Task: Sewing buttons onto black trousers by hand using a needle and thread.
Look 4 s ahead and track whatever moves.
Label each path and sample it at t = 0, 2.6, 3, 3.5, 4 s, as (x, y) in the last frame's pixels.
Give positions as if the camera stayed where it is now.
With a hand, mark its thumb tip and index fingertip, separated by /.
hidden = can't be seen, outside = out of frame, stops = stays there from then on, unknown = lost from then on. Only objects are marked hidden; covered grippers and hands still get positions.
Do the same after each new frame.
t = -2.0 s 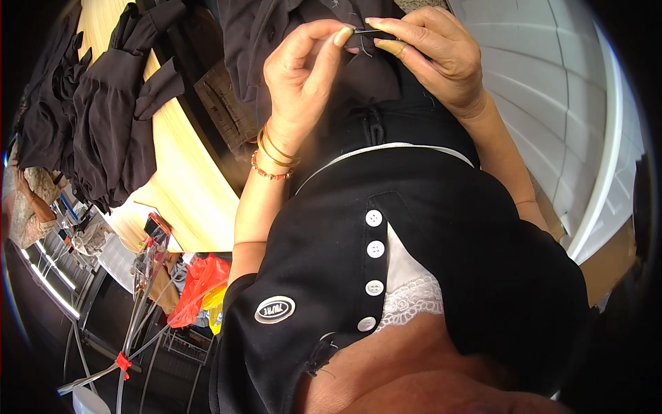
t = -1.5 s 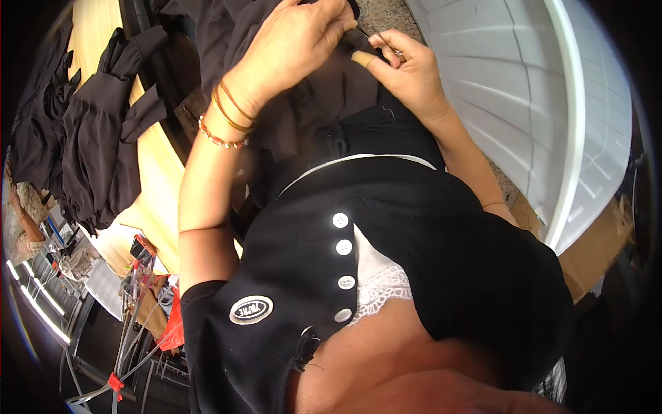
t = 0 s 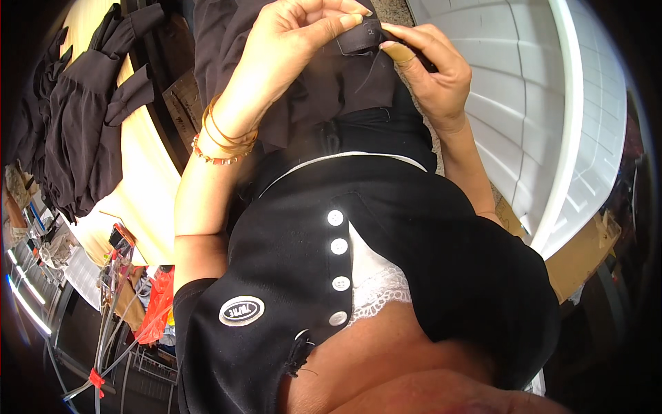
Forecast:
black thread snips: (398, 43) (456, 8) outside hidden hidden
black trousers with buttons: (310, 78) (78, 135) stops
right hand: (380, 52)/(384, 29) outside unknown

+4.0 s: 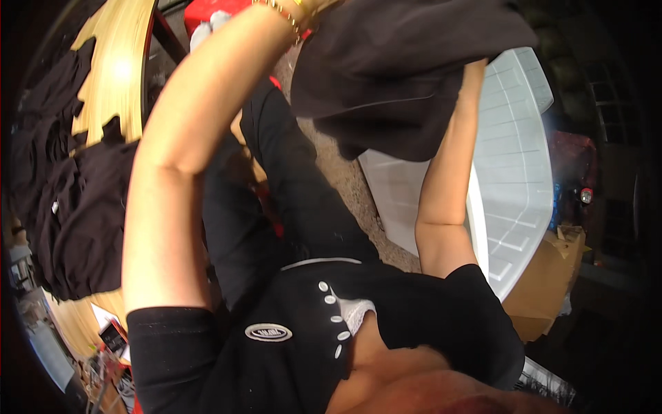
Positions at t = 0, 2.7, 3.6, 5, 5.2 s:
black thread snips: hidden hidden (387, 156) (275, 162) (273, 163)
black trousers with buttons: (398, 72) (300, 200) (271, 220) (271, 226) (271, 227)
left hand: outside (294, 231)/(290, 212) (237, 180)/(236, 165) (234, 175)/(245, 159) (236, 176)/(246, 160)
right hand: (443, 29)/(434, 23) (370, 138)/(347, 133) (361, 162)/(366, 145) (273, 174)/(259, 153) (273, 171)/(259, 158)

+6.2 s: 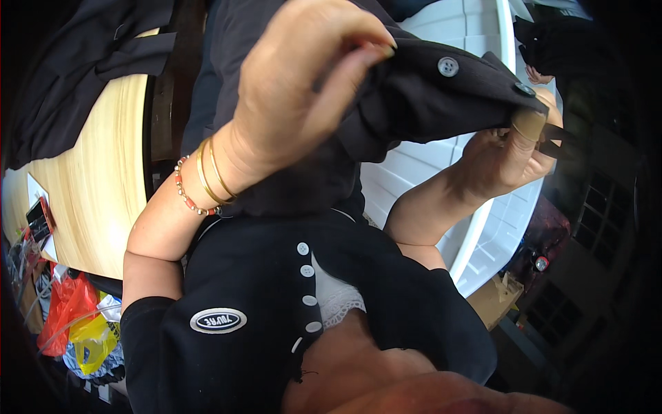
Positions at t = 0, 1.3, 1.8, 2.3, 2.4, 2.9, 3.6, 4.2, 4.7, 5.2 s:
black thread snips: (550, 141) (399, 86) (390, 72) (456, 104) (441, 87) (312, 169) (317, 167) (322, 166) hidden hidden
black trousers with buttons: (357, 114) (315, 142) (301, 133) (288, 123) (288, 123) (288, 123) (284, 134) (271, 154) (340, 109) (365, 100)
left hand: (368, 52)/(381, 36) (351, 64)/(366, 57) (351, 53)/(363, 45) unknown
right hand: (520, 108)/(520, 98) (372, 97)/(392, 65) (378, 80)/(390, 56) (430, 104)/(455, 80) (420, 87)/(445, 65) (309, 176)/(306, 156) outside (309, 178)/(309, 153) (425, 76)/(400, 44) (456, 70)/(441, 41)

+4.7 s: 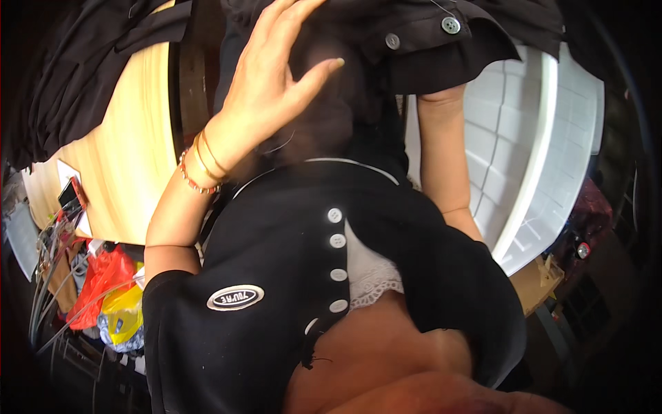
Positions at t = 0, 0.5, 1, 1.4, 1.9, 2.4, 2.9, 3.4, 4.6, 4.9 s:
black thread snips: hidden hidden hidden hidden (382, 39) (376, 53) (385, 55) (382, 55) (364, 63) (339, 66)
black trousers with buttons: (367, 62) (389, 48) (389, 42) (347, 60) (286, 88) (313, 107) (306, 106) (317, 112) (312, 110) (308, 109)
left hand: (339, 59)/outside (392, 49)/(384, 16) (391, 31)/(391, 16) (281, 1)/outside (240, 42)/(251, 24) (322, 75)/(314, 53) (297, 69)/(295, 61) (325, 80)/(319, 54) (297, 63)/(294, 50) (296, 56)/(297, 52)
right hand: (454, 27)/outside (486, 22)/outside (488, 12)/outside (467, 14)/(441, 6) (354, 42)/(350, 46) (343, 59)/(344, 61) (356, 61)/(358, 62) (350, 62)/(351, 61) (343, 77)/(340, 44) (336, 77)/(324, 49)

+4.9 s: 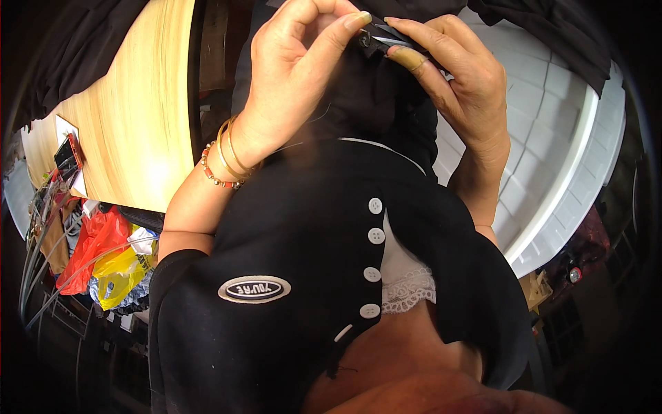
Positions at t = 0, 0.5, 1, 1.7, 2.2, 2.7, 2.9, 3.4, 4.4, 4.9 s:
black thread snips: (401, 41) (384, 41) (384, 39) (380, 34) (414, 44) (416, 55) (417, 58) (410, 56) (415, 61) (423, 60)
black trousers with buttons: (362, 83) (359, 88) (355, 86) (353, 84) (355, 73) (371, 105) (372, 104) (372, 104) (348, 98) (350, 97)
left hand: (356, 19)/(357, 15) (362, 18)/(362, 19) (353, 11)/(357, 15) (340, 10)/(349, 11) (356, 54)/(375, 62) (356, 50)/(365, 65) (351, 47)/(363, 60) (362, 45)/(370, 59) (339, 42)/(322, 17) (349, 51)/(364, 24)
right hand: (394, 53)/(388, 19) (387, 54)/(372, 22) (390, 52)/(377, 23) (396, 45)/(383, 23) (399, 56)/(398, 29) (409, 67)/(404, 33) (411, 73)/(403, 36) (404, 68)/(401, 34) (378, 71)/(384, 40) (378, 65)/(385, 36)

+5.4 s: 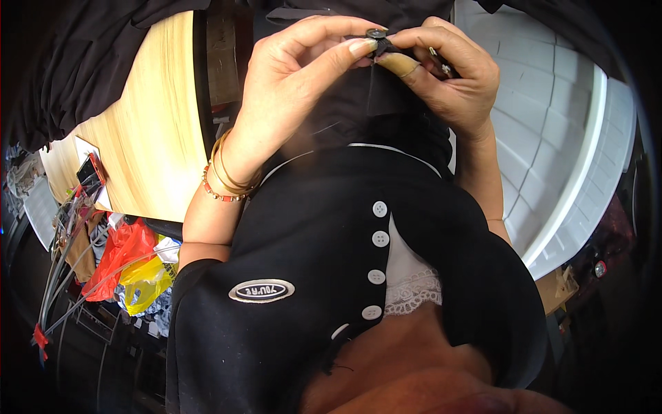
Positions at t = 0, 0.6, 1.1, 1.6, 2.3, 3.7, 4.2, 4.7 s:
black thread snips: (439, 62) (449, 61) (431, 53) (439, 54) (431, 51) (458, 41) (441, 30) (434, 23)
black trousers with buttons: (362, 93) (369, 90) (380, 90) (390, 90) (387, 89) (384, 49) (383, 58) (378, 63)
left hand: (362, 45)/(375, 27) (370, 49)/(371, 34) (374, 46)/(376, 30) (374, 45)/(377, 30) (376, 52)/(383, 36) outside/(397, 5) outside/(398, 5) (396, 2)/(398, 0)
right hand: (383, 64)/(391, 41) (391, 60)/(404, 33) (416, 70)/(411, 36) (424, 71)/(416, 39) (418, 60)/(414, 34) (440, 42)/(454, 3) (426, 39)/outside (431, 35)/(437, 1)

